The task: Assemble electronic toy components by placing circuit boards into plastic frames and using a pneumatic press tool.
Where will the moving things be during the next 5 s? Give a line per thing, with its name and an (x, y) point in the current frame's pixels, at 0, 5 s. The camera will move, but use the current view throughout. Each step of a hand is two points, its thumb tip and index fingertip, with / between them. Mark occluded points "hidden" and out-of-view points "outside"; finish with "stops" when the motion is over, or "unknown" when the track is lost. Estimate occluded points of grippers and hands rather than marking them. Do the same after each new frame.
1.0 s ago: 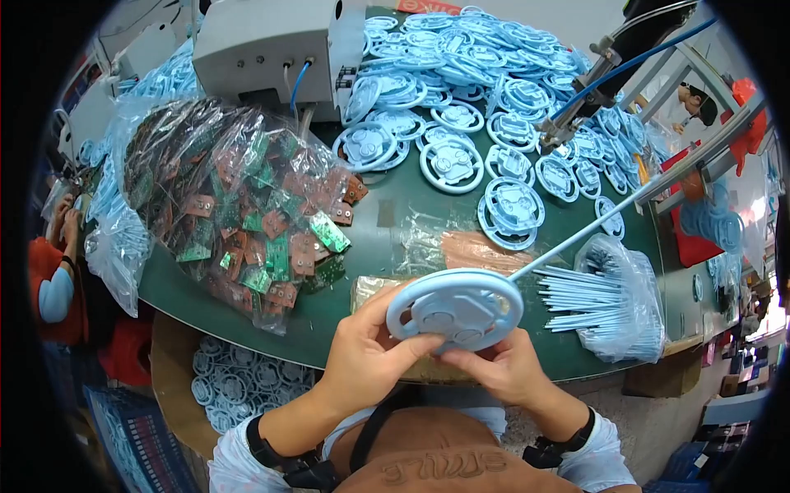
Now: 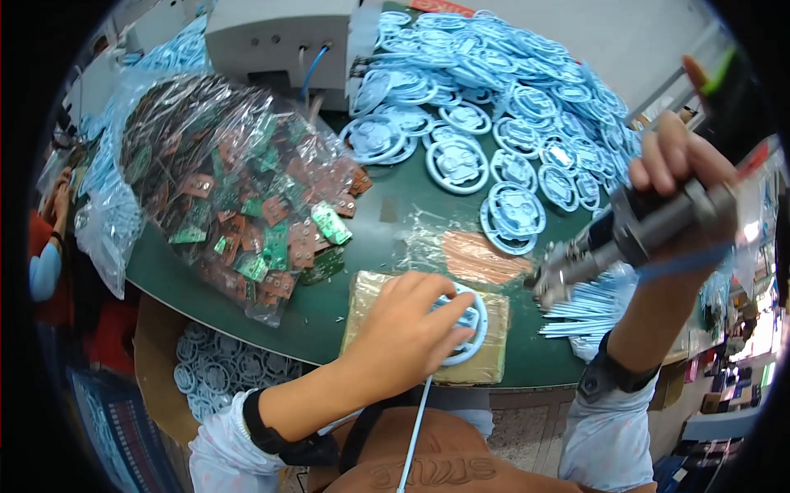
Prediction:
assembled blue toy wheel with antenna: (447, 324) (434, 346)
left hand: (463, 340)/(470, 299) (417, 386)/(463, 337)

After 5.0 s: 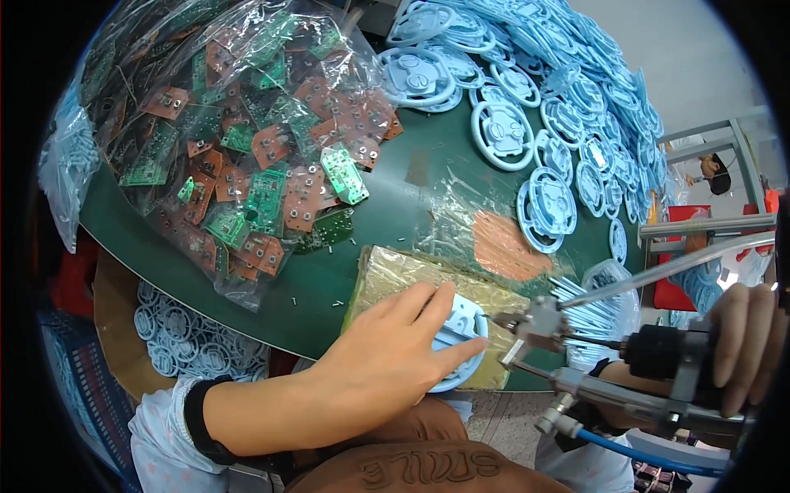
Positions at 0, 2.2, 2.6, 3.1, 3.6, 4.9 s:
pneumatic screwdriver with blue hose: hidden (693, 282) (675, 193) stops
brown circuit board: hidden hidden (346, 263) (416, 329) (411, 332) (438, 374)
blue wheel back frame: hidden hidden hidden (559, 293) (475, 332) (460, 342)
left hand: (417, 383)/(482, 339) (317, 236)/(321, 216) (326, 277)/(334, 264) (389, 350)/(412, 332) (396, 338)/(415, 324) (428, 383)/(443, 370)

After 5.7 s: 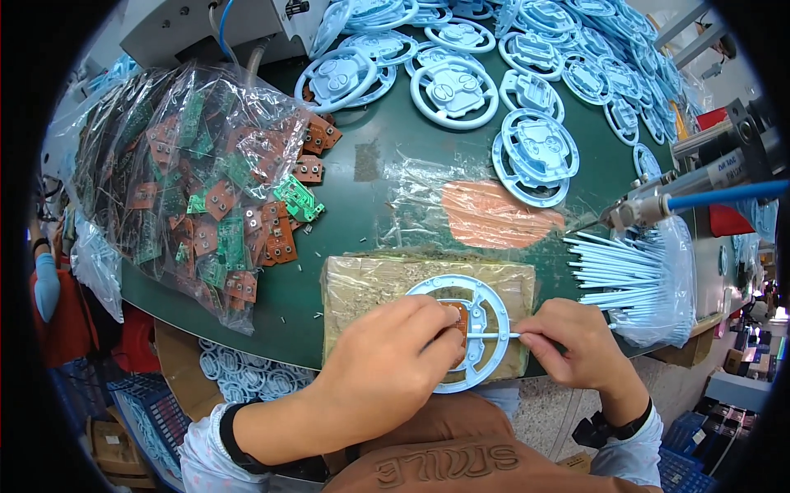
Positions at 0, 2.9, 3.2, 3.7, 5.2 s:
pneumatic screwdriver with blue hose: (722, 160) (503, 390) (517, 392) (537, 395) (557, 446)
brown circuit board: (453, 329) (402, 340) (406, 344) (405, 341) (391, 338)
blue wheel back frame: (454, 333) (424, 339) (427, 341) (424, 340) (409, 331)
thin blue antenna rod: (496, 335) (460, 343) (476, 350) (466, 345) (464, 344)
left hand: (444, 360)/(457, 340) (436, 402)/(428, 343) (440, 404)/(432, 343) (440, 403)/(431, 346) (441, 385)/(430, 324)

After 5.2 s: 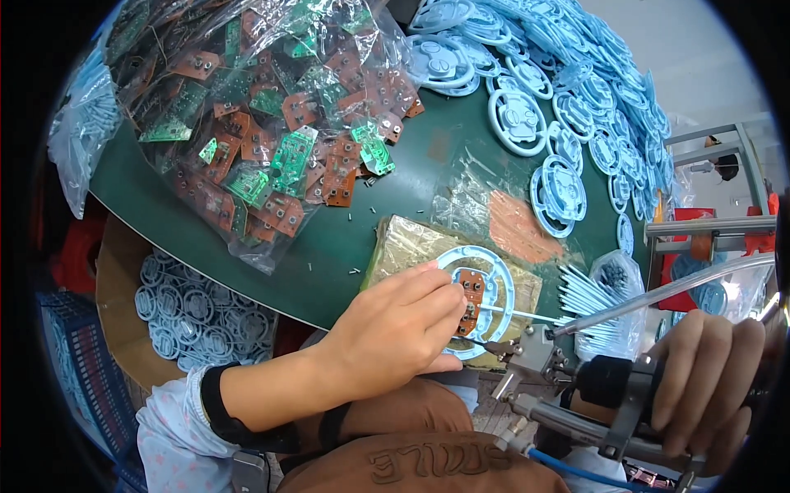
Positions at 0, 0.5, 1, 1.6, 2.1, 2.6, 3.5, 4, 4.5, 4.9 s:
pneumatic screwdriver with blue hose: (605, 386) hidden hidden (624, 375) (615, 371) (612, 413) (720, 333) (749, 136) stops
brown circuit board: (467, 301) (464, 301) (466, 302) (469, 303) (464, 300) (466, 301) (481, 309) (481, 309) hidden hidden
blue wheel back frame: (464, 302) (460, 301) (469, 298) (466, 303) (463, 300) (462, 303) (482, 310) (482, 310) (482, 310) (469, 303)
thin blue antenna rod: (525, 316) (524, 315) (526, 315) (527, 315) (521, 311) (525, 314) (546, 322) (546, 322) hidden hidden
blue wheel front cover: (434, 60) (434, 60) (434, 60) (434, 60) (434, 60) (434, 60) (437, 47) (733, 261) (592, 412) (509, 329)
left hand: (452, 365)/(462, 304) (450, 366)/(463, 302) (493, 363)/(529, 336) (437, 363)/(461, 311) (436, 356)/(458, 305) (438, 360)/(457, 311) (459, 91)/(458, 81) (545, 178)/(536, 219) (524, 315)/(534, 313) (453, 300)/(454, 283)

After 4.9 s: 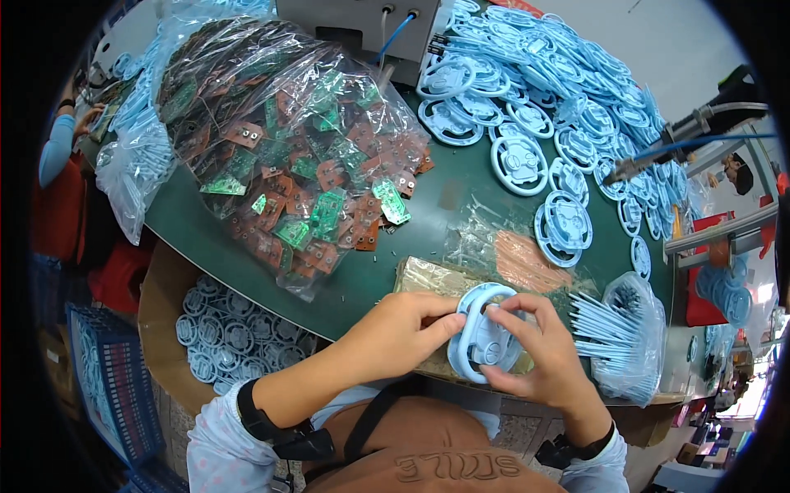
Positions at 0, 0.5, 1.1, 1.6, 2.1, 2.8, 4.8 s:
pneumatic screwdriver with blue hose: (697, 128) (697, 128) (697, 128) (697, 128) (697, 128) (633, 355) hidden
blue wheel back frame: (476, 328) (495, 347) (501, 354) (490, 338) (478, 313) (477, 321) (479, 322)
thin blue antenna rod: hidden hidden hidden (610, 313) (396, 415) hidden hidden
blue wheel front cover: (489, 339) (504, 348) (507, 360) (510, 338) (491, 330) (472, 322) (445, 323)
left hand: (460, 325)/(465, 311) (476, 348)/(491, 328) (482, 359)/(497, 338) (466, 354)/(473, 304) (489, 358)/(509, 287) (451, 357)/(503, 290) (450, 356)/(508, 295)
right hand: (489, 371)/(491, 312) (497, 385)/(493, 348) (502, 391)/(496, 361) (533, 372)/(555, 338) (506, 372)/(511, 354) unknown

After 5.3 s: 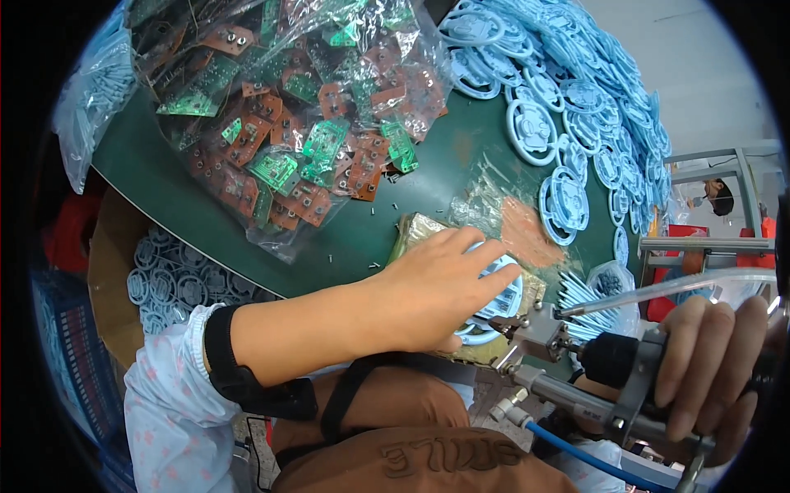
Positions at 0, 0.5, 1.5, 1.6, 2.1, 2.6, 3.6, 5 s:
pneumatic screwdriver with blue hose: (607, 365) (666, 338) (679, 313) (664, 292) (636, 277) (619, 325) (682, 328) (697, 175)
blue wheel back frame: (485, 296) (437, 289) (465, 308) (469, 309) (466, 310) (465, 311) (217, 367) hidden
thin blue antenna rod: hidden (323, 430) hidden hidden (419, 381) (424, 384) (100, 178) hidden
blue wheel front cover: (484, 301) (437, 293) (465, 312) (469, 313) (466, 314) (464, 315) (217, 370) hidden
left hand: (450, 330)/(513, 269) (436, 333)/(480, 308) (435, 347)/(497, 309) (440, 351)/(503, 310) (438, 340)/(485, 260) (437, 335)/(481, 251) (169, 320)/(196, 284) (410, 316)/(428, 301)

